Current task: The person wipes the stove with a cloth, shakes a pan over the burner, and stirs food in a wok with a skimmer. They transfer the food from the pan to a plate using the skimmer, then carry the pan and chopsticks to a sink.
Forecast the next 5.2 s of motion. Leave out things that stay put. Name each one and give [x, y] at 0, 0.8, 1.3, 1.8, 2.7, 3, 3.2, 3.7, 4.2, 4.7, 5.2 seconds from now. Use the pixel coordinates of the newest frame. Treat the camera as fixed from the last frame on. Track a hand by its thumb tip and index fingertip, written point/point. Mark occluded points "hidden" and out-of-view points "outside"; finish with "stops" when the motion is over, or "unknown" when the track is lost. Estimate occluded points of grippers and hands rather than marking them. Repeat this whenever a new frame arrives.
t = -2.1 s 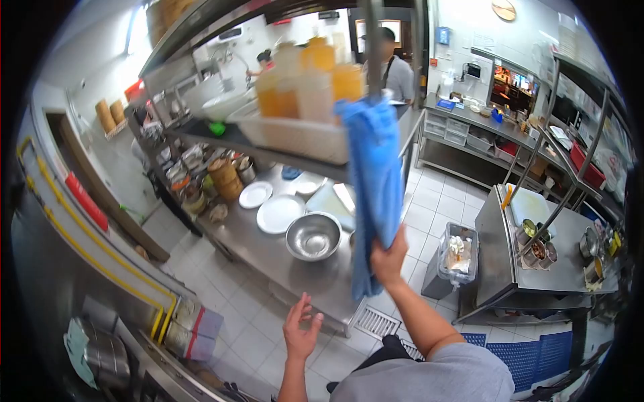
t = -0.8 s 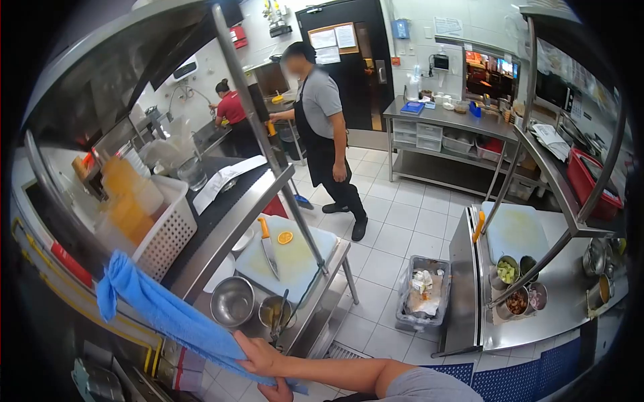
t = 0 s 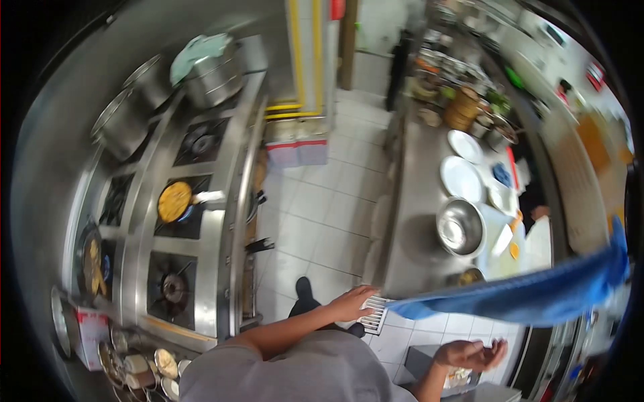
blue towel: [523, 296] hidden hidden hidden [500, 314] stops
small beige cloth: [430, 117] [430, 117] [430, 117] [430, 117] [430, 117] [377, 112] [332, 111] [208, 127] [226, 166] [207, 194] [240, 110]
left hand: [373, 311]/[377, 291] [245, 265]/[244, 268] [259, 283]/[261, 285] [263, 283]/[267, 291] [258, 235]/[259, 239] [270, 213]/[266, 217] [271, 198]/[270, 203] [266, 232]/[268, 238] [322, 299]/[327, 304] [276, 233]/[278, 237] [324, 236]/[324, 241]
right hand: [484, 344]/[504, 347] [204, 181]/[212, 183] [207, 204]/[215, 208] [202, 207]/[209, 209] [311, 147]/[311, 150] [423, 122]/[426, 120] [417, 116]/[423, 111] [215, 131]/[210, 124] [230, 161]/[222, 164] [222, 201]/[211, 201] [246, 110]/[242, 108]

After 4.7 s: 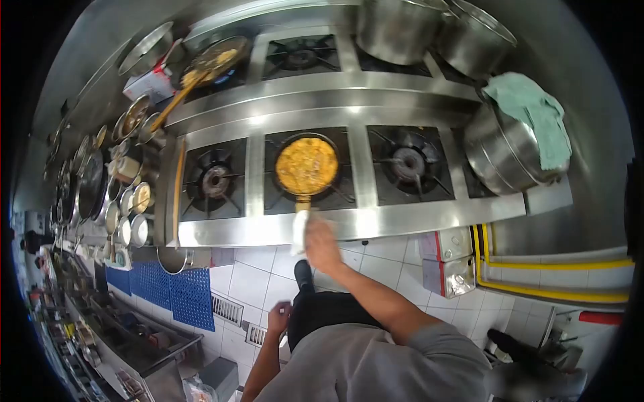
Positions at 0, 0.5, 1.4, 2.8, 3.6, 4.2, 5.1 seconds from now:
small frying pan with omelette: [306, 166] [306, 166] [306, 166] [306, 166] [306, 166] [306, 170] [320, 162]
small beige cloth: [316, 221] [463, 218] [407, 108] [406, 217] [431, 211] stops
left hand: [289, 306]/[288, 304] [304, 337]/[300, 336] [355, 334]/[355, 336] [299, 265]/[302, 263] [305, 230]/[307, 229] [270, 349]/[269, 349] [307, 346]/[305, 339]
right hand: [309, 245]/[306, 230] [465, 227]/[468, 218] [400, 115]/[403, 105] [418, 230]/[409, 217] [359, 234]/[364, 222] [301, 236]/[299, 243] [350, 212]/[357, 218]

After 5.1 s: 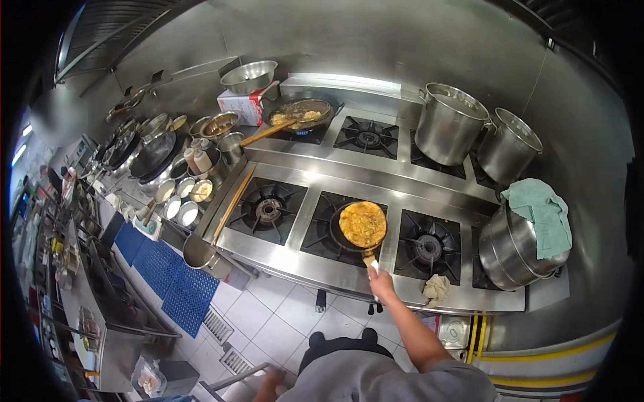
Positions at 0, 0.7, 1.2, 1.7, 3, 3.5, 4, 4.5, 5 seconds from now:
small frying pan with omelette: [359, 226] [347, 228] [343, 238] [356, 230] [346, 230] [372, 195] [401, 153] [346, 228] [339, 230]
left hand: [284, 378]/[285, 372] [275, 364]/[274, 366] [273, 363]/[272, 364] [279, 372]/[279, 377] [223, 321]/[223, 324] unknown
right hand: [371, 268]/[374, 276] [354, 269]/[352, 279] [343, 280]/[342, 290] [367, 274]/[369, 283] [348, 267]/[346, 280] unknown

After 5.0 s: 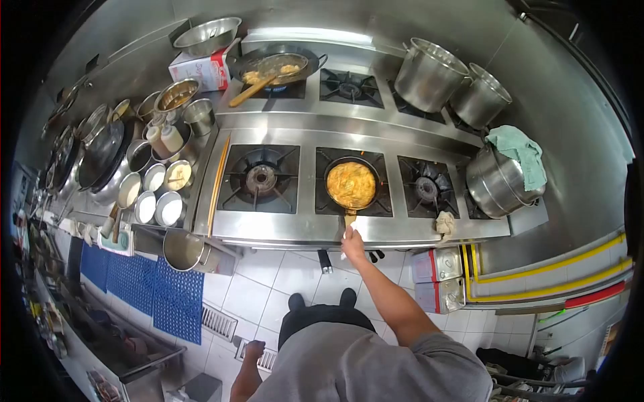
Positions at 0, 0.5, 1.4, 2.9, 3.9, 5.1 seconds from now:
wire skimmer with wooden handle: [267, 79] [267, 79] [267, 79] [267, 79] [271, 64] [246, 75]
left hand: [263, 341]/[263, 344] [266, 329]/[265, 331] [302, 335]/[298, 338] [203, 395]/[207, 397] [193, 312]/[195, 313] [174, 298]/[176, 302]
right hand: [348, 227]/[343, 237] [351, 220]/[347, 230] [377, 220]/[372, 216] [162, 286]/[162, 286] [254, 97]/[254, 102] [225, 91]/[222, 93]

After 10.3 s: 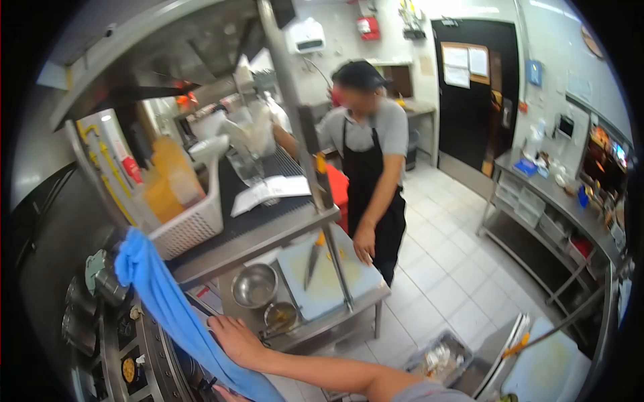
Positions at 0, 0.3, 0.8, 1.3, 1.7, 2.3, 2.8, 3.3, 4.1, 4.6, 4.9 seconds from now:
blue towel: [183, 327] [181, 326] [191, 301] [191, 301] hidden hidden hidden hidden hidden hidden hidden
left hand: [221, 383]/[230, 370] [234, 373]/[232, 365] [238, 397]/[245, 389] outside outside outside outside outside outside outside outside
right hand: [215, 335]/[217, 328] [247, 370]/[237, 355] [323, 394]/[325, 393] [185, 401]/[186, 401] [132, 359]/[136, 354] [140, 374]/[146, 378] [136, 360]/[145, 364] [136, 357]/[144, 360] [139, 366]/[147, 368] [141, 370]/[144, 372] [142, 374]/[146, 376]

